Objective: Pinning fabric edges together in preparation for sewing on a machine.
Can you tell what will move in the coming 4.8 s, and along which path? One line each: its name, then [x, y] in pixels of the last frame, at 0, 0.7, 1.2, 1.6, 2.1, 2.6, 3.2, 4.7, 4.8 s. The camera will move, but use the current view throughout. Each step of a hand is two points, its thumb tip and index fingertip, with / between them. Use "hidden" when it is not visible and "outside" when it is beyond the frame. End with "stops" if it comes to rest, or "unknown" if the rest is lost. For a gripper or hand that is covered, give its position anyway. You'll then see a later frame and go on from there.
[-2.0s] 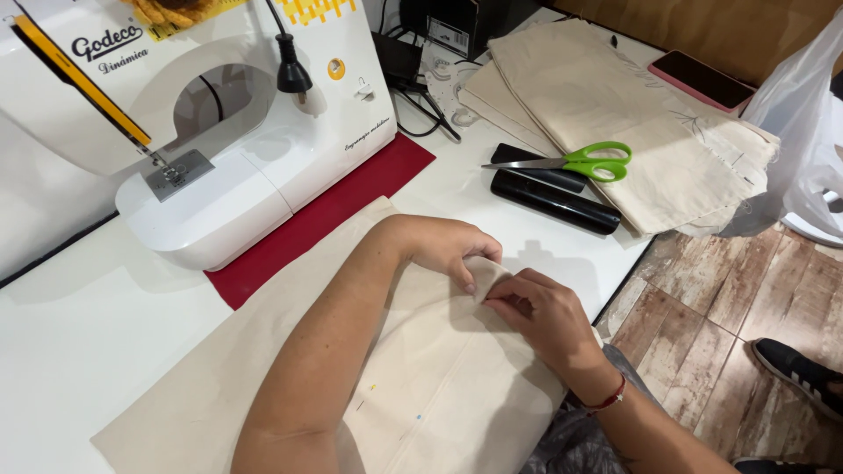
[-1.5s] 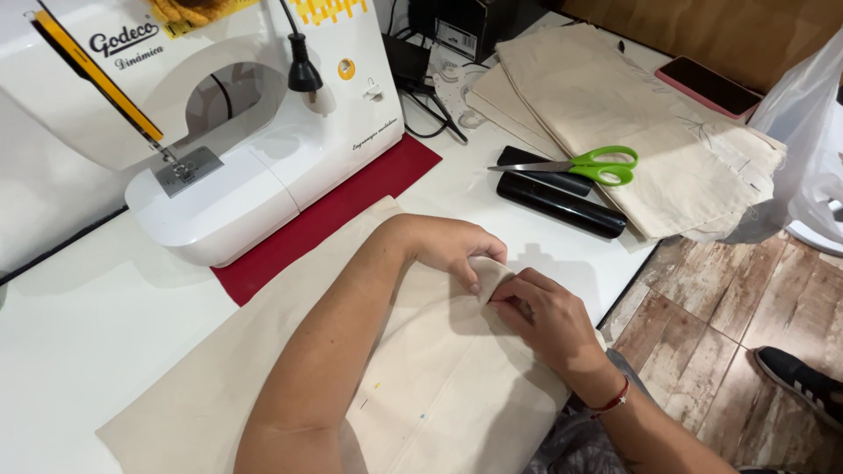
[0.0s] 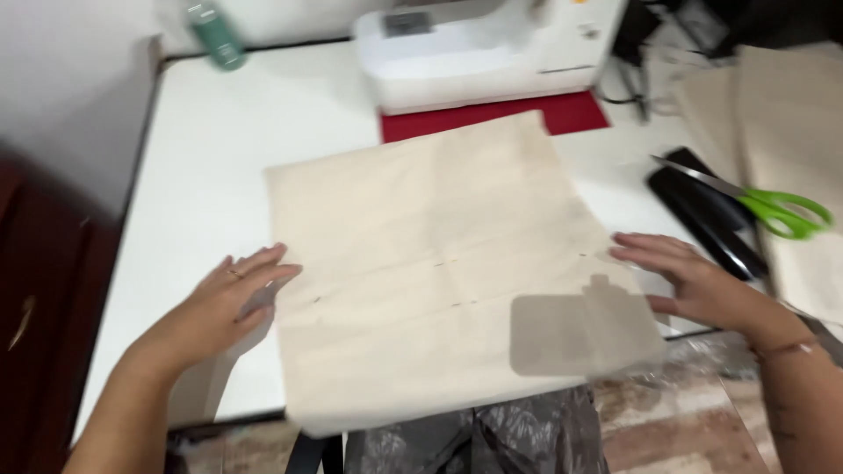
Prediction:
cream fabric with daisy print: [441, 270] [404, 208] [432, 339] [432, 308] [426, 295] [424, 289] [424, 289] [433, 280] [433, 277]
left hand: [273, 309]/[303, 270] [54, 298]/[82, 309] [246, 291]/[220, 267] [357, 330]/[335, 279] [363, 364]/[341, 283] [399, 292]/[411, 248] [307, 244]/[292, 194] [498, 206]/[500, 202] [500, 205]/[498, 198]

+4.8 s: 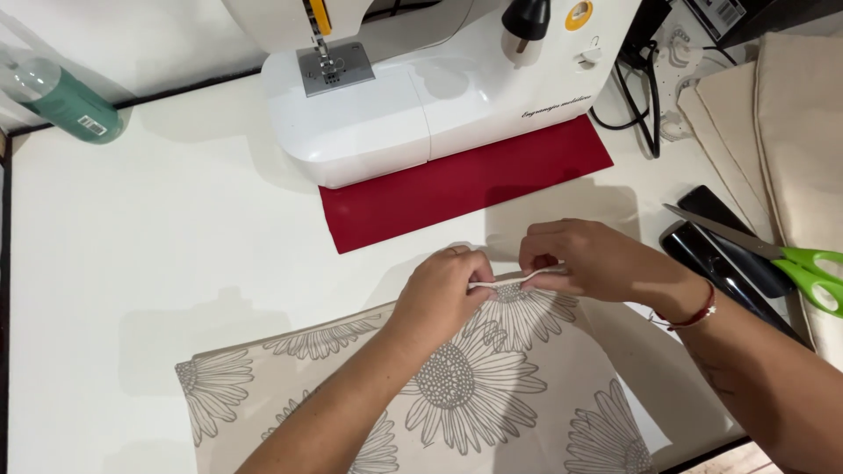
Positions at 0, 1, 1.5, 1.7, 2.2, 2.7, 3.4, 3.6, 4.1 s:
cream fabric with daisy print: [421, 408] [428, 391] [428, 391] [429, 398] [411, 407] [408, 419] [409, 420] [408, 419] [409, 412]
left hand: [490, 295]/[486, 286] [489, 273]/[470, 270] [486, 268]/[468, 262] [481, 266]/[462, 265] [412, 286]/[400, 298] [367, 320]/[372, 313] [364, 315]/[360, 317] [361, 306]/[351, 320] [360, 302]/[335, 313]
right hand: [526, 286]/[537, 279] [526, 250]/[529, 253] [507, 297]/[507, 258] [491, 345]/[484, 266] [523, 299]/[520, 229] [388, 306]/[399, 311] [401, 307]/[410, 304] [396, 298]/[407, 303] [404, 291]/[391, 272]

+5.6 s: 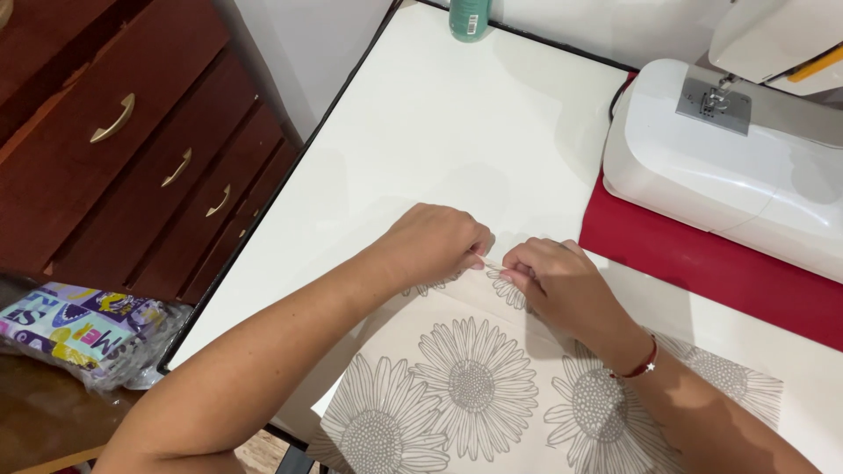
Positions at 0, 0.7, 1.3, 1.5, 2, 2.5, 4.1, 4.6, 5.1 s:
cream fabric with daisy print: [527, 408] [533, 403] [537, 399] [543, 400] [568, 447] stops
left hand: [477, 268]/[470, 262] [477, 269]/[466, 264] [486, 255]/[471, 255] [485, 252]/[467, 255] [506, 270]/[506, 253] [519, 333]/[519, 267] [473, 272]/[483, 243] stops
right hand: [507, 277]/[509, 278] [505, 286]/[505, 275] [507, 283]/[510, 273] [511, 276]/[512, 270] [554, 278]/[544, 254] [614, 385]/[669, 329] unknown

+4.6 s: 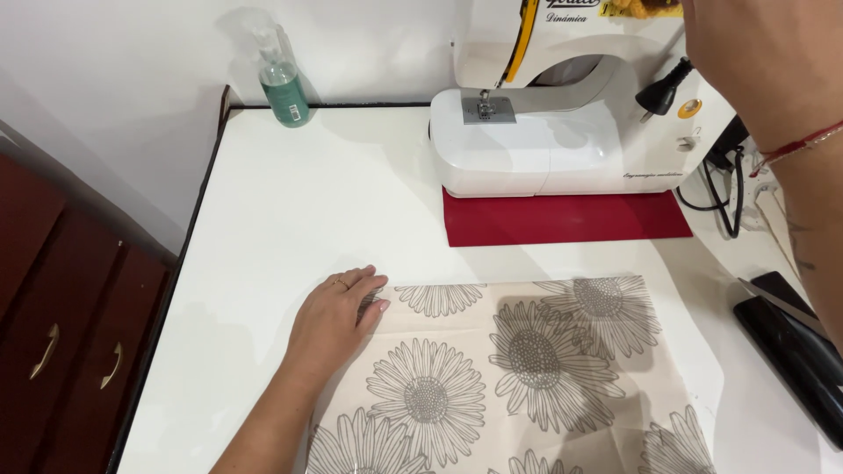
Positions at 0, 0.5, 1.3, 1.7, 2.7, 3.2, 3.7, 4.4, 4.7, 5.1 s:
cream fabric with daisy print: [501, 395] [501, 395] [486, 424] [483, 411] [486, 406] [493, 409] [498, 404] [504, 415] [511, 412] [519, 408]
dark-headed sewing pin: hidden hidden [440, 360] [440, 360] [440, 360] [440, 360] [440, 360] [592, 309] [662, 286] [639, 299]
left hand: [380, 304]/[384, 282] [379, 307]/[382, 284] [391, 320]/[386, 296] [394, 325]/[384, 309] [393, 325]/[389, 308] [392, 327]/[391, 318] [372, 311]/[373, 300] [548, 297]/[519, 294] [612, 313]/[582, 296] [607, 311]/[603, 300]

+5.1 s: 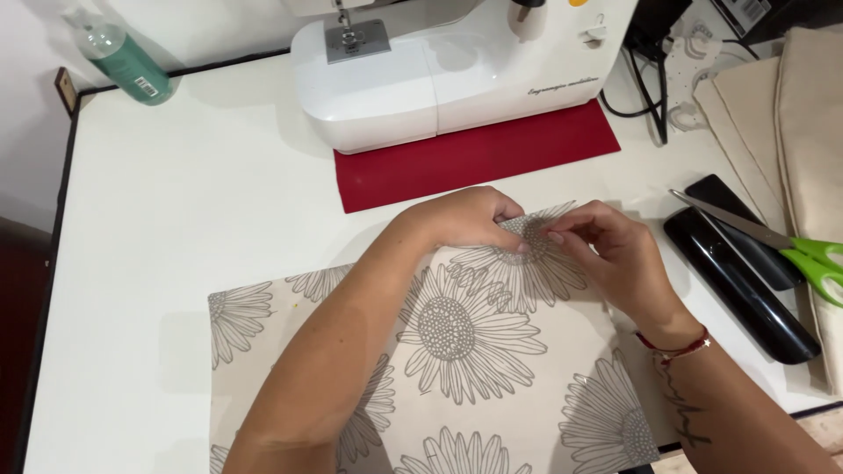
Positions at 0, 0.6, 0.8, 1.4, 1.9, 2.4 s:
dark-headed sewing pin: [544, 234] [535, 238] [545, 240] [546, 249] [544, 253] [548, 247]
left hand: [521, 250]/[522, 236] [521, 250]/[522, 240] [521, 253]/[529, 226] [519, 266]/[516, 254] [519, 263]/[514, 254] [536, 249]/[534, 248]
right hand: [554, 238]/[556, 229] [544, 239]/[540, 240] [545, 241]/[550, 236] [546, 254]/[552, 244] [547, 263]/[551, 246] [582, 258]/[566, 241]

